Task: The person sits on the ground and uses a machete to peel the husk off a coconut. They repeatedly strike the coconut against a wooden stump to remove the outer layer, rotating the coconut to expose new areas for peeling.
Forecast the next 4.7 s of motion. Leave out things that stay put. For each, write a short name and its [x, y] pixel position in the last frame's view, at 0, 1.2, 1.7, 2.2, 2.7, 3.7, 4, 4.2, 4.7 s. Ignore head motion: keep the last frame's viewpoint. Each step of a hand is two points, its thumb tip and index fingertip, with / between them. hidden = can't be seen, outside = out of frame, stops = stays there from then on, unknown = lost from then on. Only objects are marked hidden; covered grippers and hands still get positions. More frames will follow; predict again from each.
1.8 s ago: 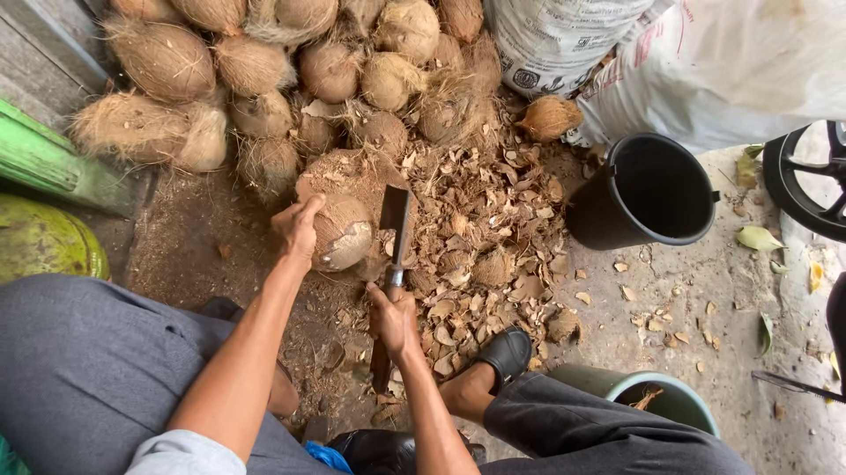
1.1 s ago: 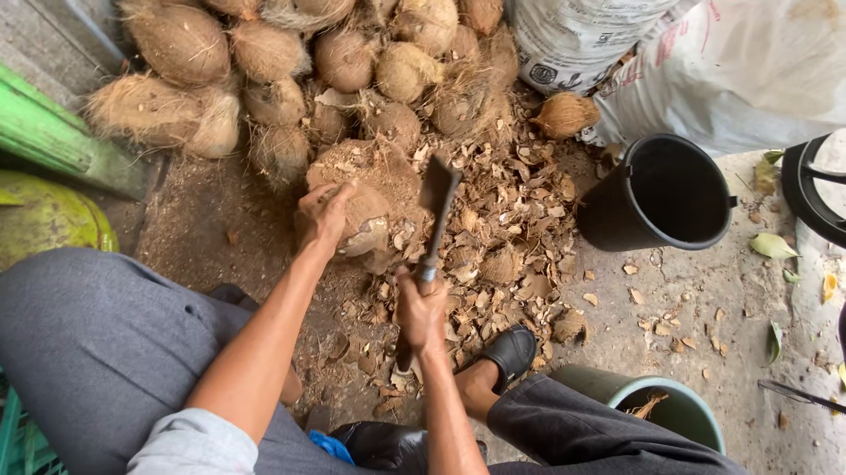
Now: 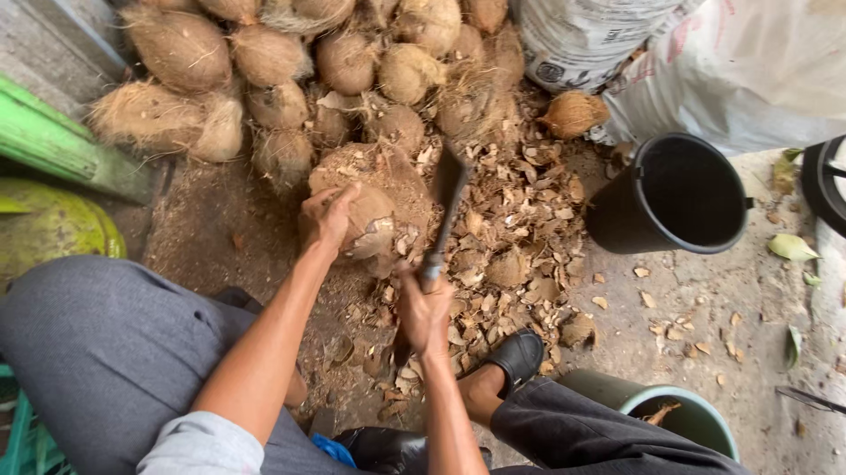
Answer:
machete with wooden handle: [432, 261] [443, 260] [415, 267] [408, 272] [422, 281] [481, 265] [448, 268] [455, 273] [412, 270]
left hand: [354, 186]/[350, 197] [363, 192]/[346, 191] [365, 188]/[349, 193] [345, 200]/[335, 192] [375, 196]/[355, 188] [377, 188]/[364, 197] stops
right hand: [396, 273]/[399, 292] [402, 273]/[401, 292] [392, 283]/[393, 296] [386, 290]/[388, 306] [403, 291]/[406, 300] [430, 271]/[428, 293] [416, 273]/[416, 296] [424, 270]/[418, 290] [402, 285]/[401, 302]

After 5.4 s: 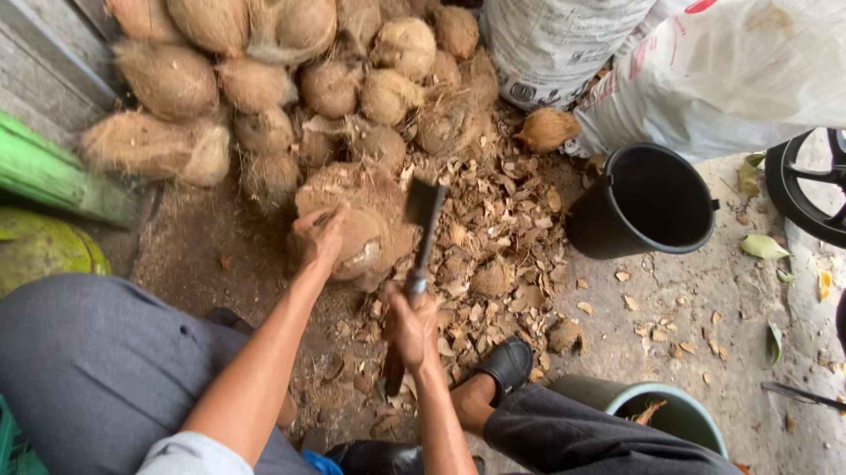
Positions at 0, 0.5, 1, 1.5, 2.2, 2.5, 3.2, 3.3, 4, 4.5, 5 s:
machete with wooden handle: [418, 274] [454, 275] [430, 289] [404, 292] [422, 275] [399, 292] [416, 286] [406, 292] stops
partly peeled coconut: [348, 241] [359, 237] [360, 239] [360, 236] [340, 245] [339, 248] [351, 236] [353, 243] [354, 241] [368, 248] [338, 245]
left hand: [342, 205]/[332, 219] [354, 207]/[350, 221] [358, 204]/[352, 221] [359, 200]/[353, 219] [334, 205]/[326, 224] [343, 201]/[332, 219] [364, 200]/[343, 221] [364, 199]/[343, 219] [358, 208]/[339, 226] [363, 209]/[346, 228] [351, 209]/[332, 218]
right hand: [390, 292]/[397, 317] [406, 284]/[409, 305] [400, 286]/[399, 307] [387, 297]/[391, 312] [401, 289]/[405, 303] [385, 296]/[389, 316] [389, 293]/[390, 314] [385, 292]/[389, 313] [383, 299]/[388, 318] [386, 305]/[388, 315] [377, 300]/[385, 312]

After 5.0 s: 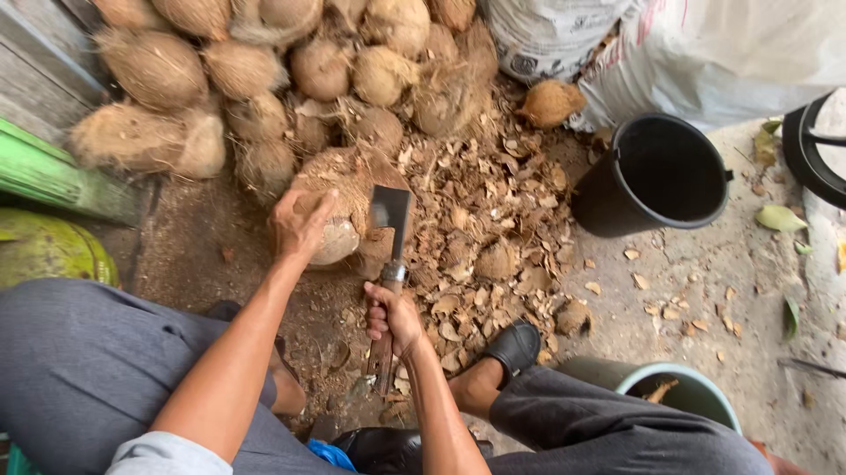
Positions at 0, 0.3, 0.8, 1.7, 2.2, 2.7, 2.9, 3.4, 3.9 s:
machete with wooden handle: [394, 272] [393, 256] [402, 265] [376, 262] [388, 253] [387, 261] [392, 255] [373, 272] [401, 259]
left hand: [336, 190]/[318, 200] [315, 188]/[314, 201] [318, 195]/[319, 213] [322, 200]/[317, 208] [300, 185]/[304, 202] [315, 192]/[310, 204] [311, 193]/[310, 207] [302, 189]/[295, 203] [327, 206]/[312, 200]
right hand: [367, 283]/[375, 294] [373, 274]/[380, 293] [373, 271]/[378, 295] [363, 278]/[368, 292] [368, 263]/[370, 286] [371, 277]/[372, 292] [370, 269]/[376, 288] [361, 291]/[368, 304] [380, 280]/[385, 282]

